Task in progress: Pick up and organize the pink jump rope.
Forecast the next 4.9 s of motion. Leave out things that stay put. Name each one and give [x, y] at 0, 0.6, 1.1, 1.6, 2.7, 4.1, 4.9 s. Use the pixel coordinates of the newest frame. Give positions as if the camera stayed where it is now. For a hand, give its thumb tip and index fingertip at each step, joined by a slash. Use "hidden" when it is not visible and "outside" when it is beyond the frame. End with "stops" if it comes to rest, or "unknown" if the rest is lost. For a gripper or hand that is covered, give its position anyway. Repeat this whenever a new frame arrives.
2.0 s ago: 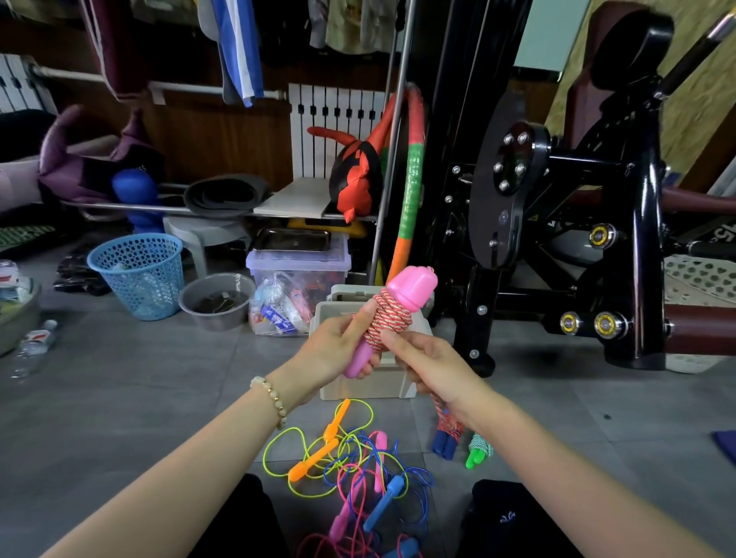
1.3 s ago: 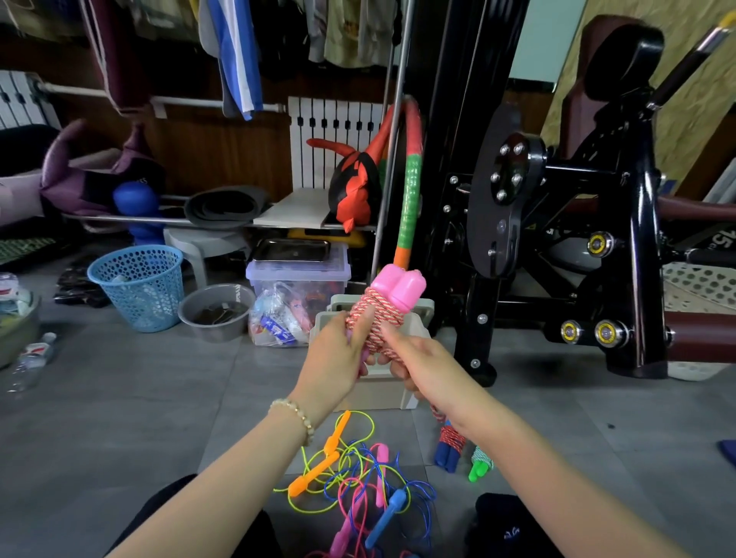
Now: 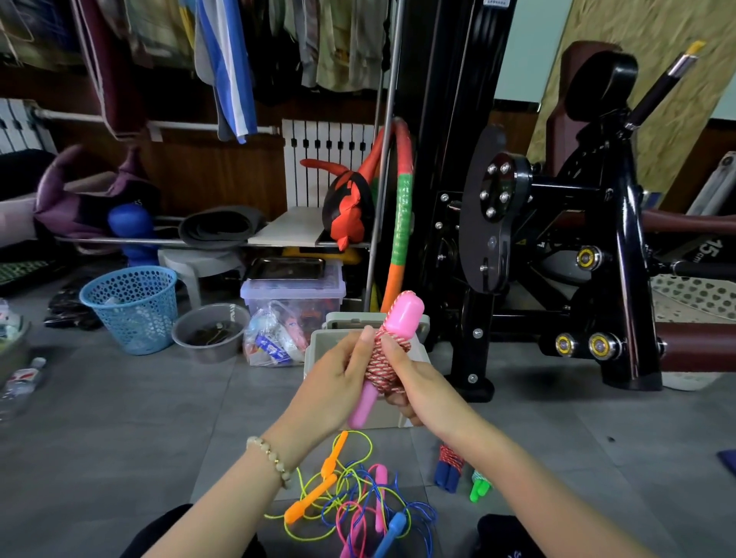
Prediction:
pink jump rope with red-and-white cord: [385, 357] [355, 345] [365, 353] [366, 349] [365, 357] [362, 352] [359, 347]
left hand: [374, 332]/[392, 347] [360, 330]/[362, 358] [370, 324]/[378, 363] [363, 329]/[376, 361] [381, 340]/[375, 364] [365, 336]/[366, 355] [361, 336]/[360, 349]
right hand: [384, 337]/[385, 389] [374, 351]/[365, 386] [383, 334]/[380, 338] [380, 333]/[373, 332] [377, 349]/[377, 352] [372, 350]/[365, 348] [367, 346]/[368, 355]

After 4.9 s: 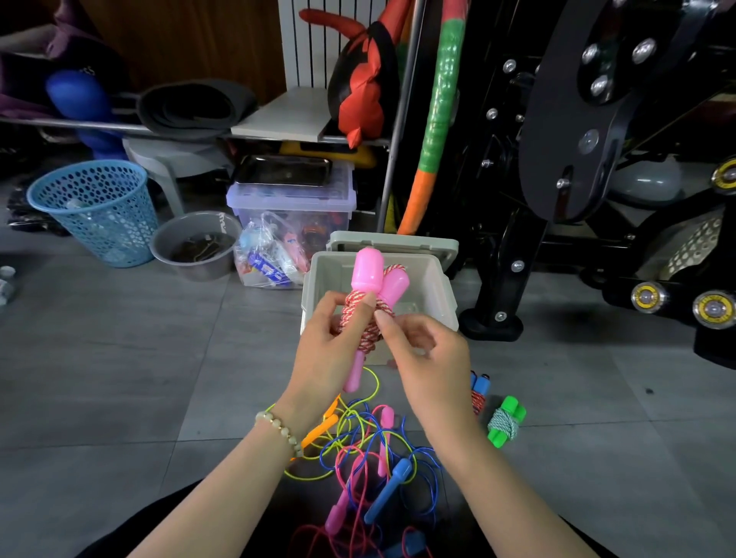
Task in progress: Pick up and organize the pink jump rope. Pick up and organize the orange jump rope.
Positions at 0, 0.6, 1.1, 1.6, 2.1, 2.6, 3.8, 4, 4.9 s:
pink jump rope with red-and-white cord: [367, 313] [345, 316] [354, 312] [374, 324] [522, 394] [563, 435] [533, 438] stops
orange jump rope with yellow cord: [323, 428] [323, 428] [323, 428] [323, 428] [323, 428] [323, 428] [323, 428] [323, 428] [353, 364]
left hand: [370, 294]/[368, 311] [343, 281]/[358, 320] [375, 294]/[375, 310] [351, 282]/[391, 315] [495, 354]/[519, 365] [480, 392]/[476, 382] [408, 399]/[403, 386] [364, 395]/[357, 383] [359, 363]/[357, 373]
right hand: [379, 313]/[380, 326] [355, 337]/[351, 345] [363, 330]/[363, 363] [451, 297]/[432, 341] [503, 374]/[496, 378] [544, 430]/[554, 429] [464, 392]/[478, 379] [410, 397]/[422, 382] [360, 365]/[358, 385]

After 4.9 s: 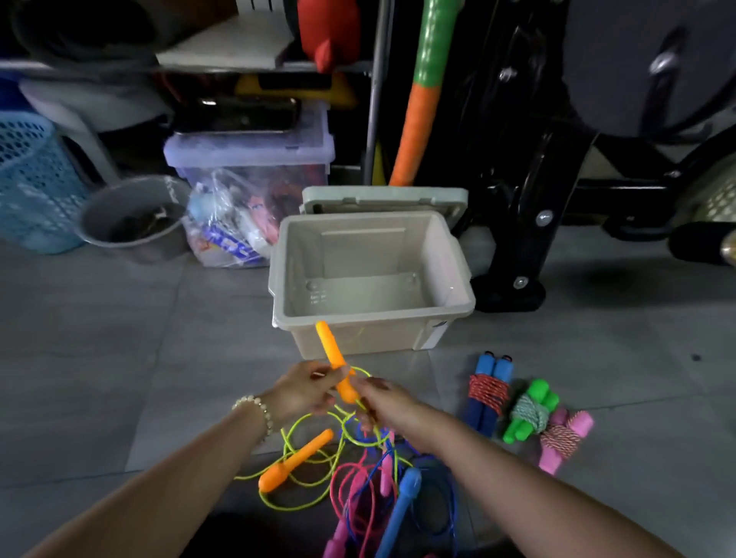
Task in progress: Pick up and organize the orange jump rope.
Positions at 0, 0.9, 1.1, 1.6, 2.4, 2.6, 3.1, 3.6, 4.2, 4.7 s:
orange jump rope with yellow cord: [338, 370] [502, 549] [494, 519] [409, 424] [287, 424] [337, 435] [114, 328] [292, 376] [333, 458] [309, 412]
left hand: [348, 366]/[345, 381] outside/[500, 423] [556, 542]/[517, 420] [485, 461]/[460, 436] [343, 387]/[368, 384] [407, 442]/[410, 450] [155, 249]/[209, 257] [380, 335]/[391, 341] [404, 413]/[425, 422] [400, 352]/[417, 371]
right hand: [348, 371]/[347, 399] [568, 486]/outside [565, 423]/[570, 557] [494, 351]/[464, 352] [441, 334]/[407, 348] [431, 320]/[402, 352] [363, 425]/[339, 443] [455, 323]/[344, 376] [477, 319]/[452, 333] [467, 352]/[358, 396]

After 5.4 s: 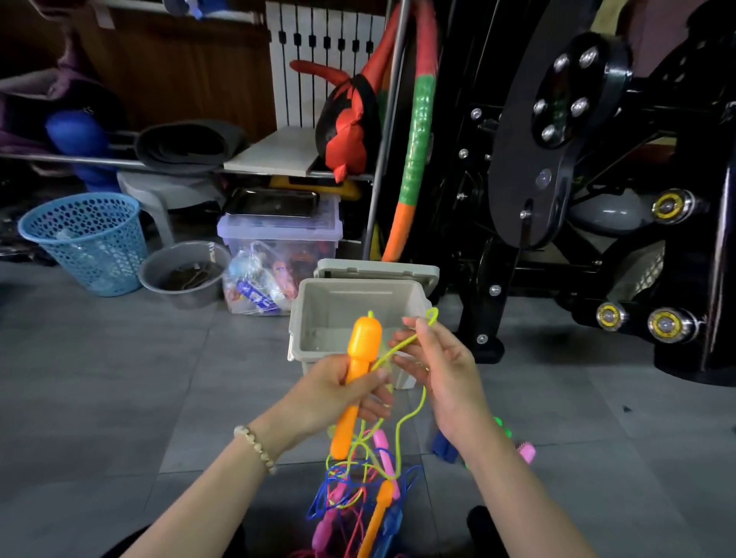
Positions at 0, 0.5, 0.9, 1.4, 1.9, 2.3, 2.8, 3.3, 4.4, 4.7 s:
orange jump rope with yellow cord: [357, 380] [297, 321] [360, 360] [292, 332] [300, 305] [347, 380] [304, 311] [377, 389] [346, 345] [377, 389]
left hand: [387, 369]/[394, 382] [317, 287]/[336, 289] [391, 353]/[400, 357] [314, 304]/[328, 304] [324, 274]/[338, 281] [377, 371]/[392, 375] [327, 287]/[343, 290] [395, 373]/[415, 367] [358, 330]/[369, 327] [396, 384]/[409, 375]
right hand: [417, 320]/[397, 322] [371, 390]/[363, 396] [428, 319]/[394, 337] [386, 359]/[372, 361] [356, 383]/[341, 413] [414, 329]/[399, 328] [371, 437]/[365, 443] [436, 324]/[424, 322] [372, 361]/[371, 367] [378, 357]/[378, 318]

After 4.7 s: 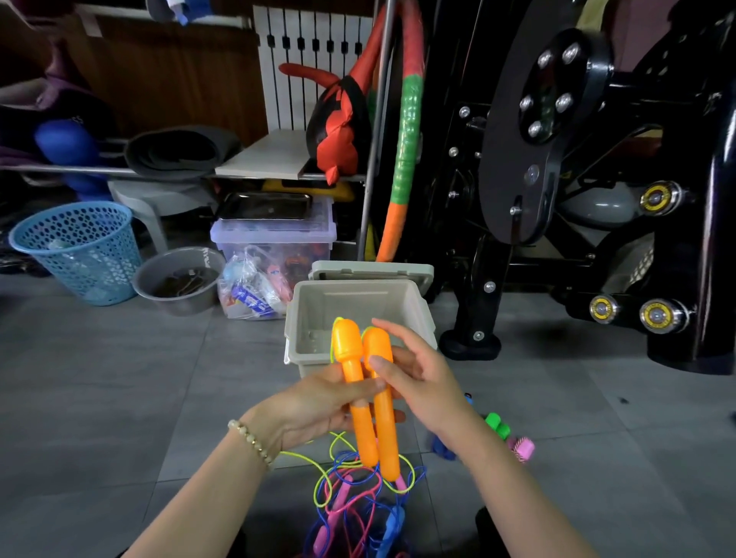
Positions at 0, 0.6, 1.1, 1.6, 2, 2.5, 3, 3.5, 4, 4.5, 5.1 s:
orange jump rope with yellow cord: [369, 389] [378, 415] [387, 376] [385, 383] [391, 374] [397, 367] [388, 362] [393, 370] [399, 229] hidden [470, 229]
left hand: [388, 384]/[401, 374] [398, 424]/[416, 417] [400, 391]/[398, 381] [414, 401]/[410, 390] [405, 404]/[408, 404] [415, 396]/[413, 412] [406, 398]/[399, 409] [411, 408]/[421, 410] [421, 284]/[422, 324] outside/[227, 20] [488, 244]/[270, 267]
right hand: [369, 358]/[368, 319] [362, 369]/[372, 314] [377, 340]/[395, 316] [380, 345]/[392, 317] [387, 337]/[406, 309] [394, 331]/[413, 304] [377, 344]/[376, 338] [383, 350]/[382, 327] [390, 278]/[346, 325] unknown

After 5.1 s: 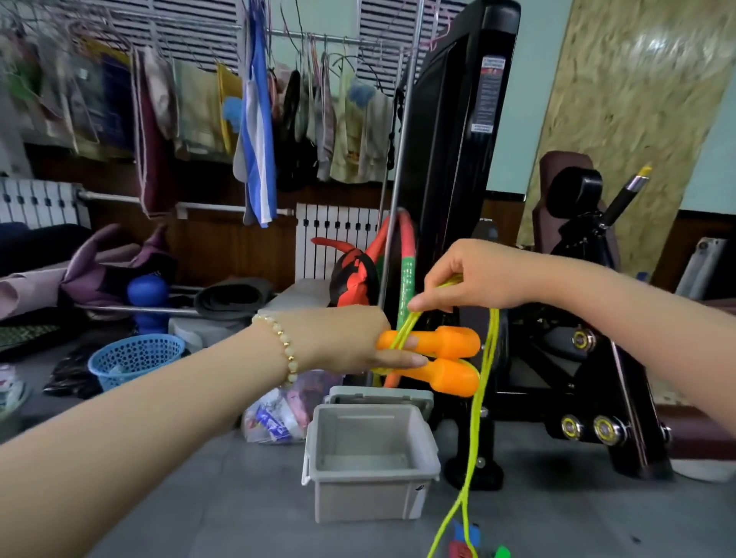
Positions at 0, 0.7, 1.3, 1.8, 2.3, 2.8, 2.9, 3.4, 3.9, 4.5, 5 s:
orange jump rope with yellow cord: [423, 357] [411, 345] [391, 343] [368, 342] [382, 386] [408, 440] [414, 456] [368, 371] [387, 405] [356, 382] [353, 396]
left hand: [430, 360]/[372, 367] [405, 317]/[401, 375] [392, 336]/[382, 377] [370, 336]/[366, 360] [394, 385]/[376, 405] [409, 446]/[383, 444] [409, 460]/[392, 451] [373, 362]/[372, 397] [389, 396]/[388, 444] [358, 376]/[356, 381] [361, 391]/[350, 393]
right hand: [402, 305]/[433, 319] [387, 367]/[372, 340] [368, 368]/[371, 359] [390, 382]/[388, 374] [390, 367]/[388, 366] [388, 420]/[404, 418] [387, 429]/[406, 430] [391, 386]/[402, 350] [359, 440]/[359, 417] [364, 412]/[356, 432] [370, 429]/[375, 430]

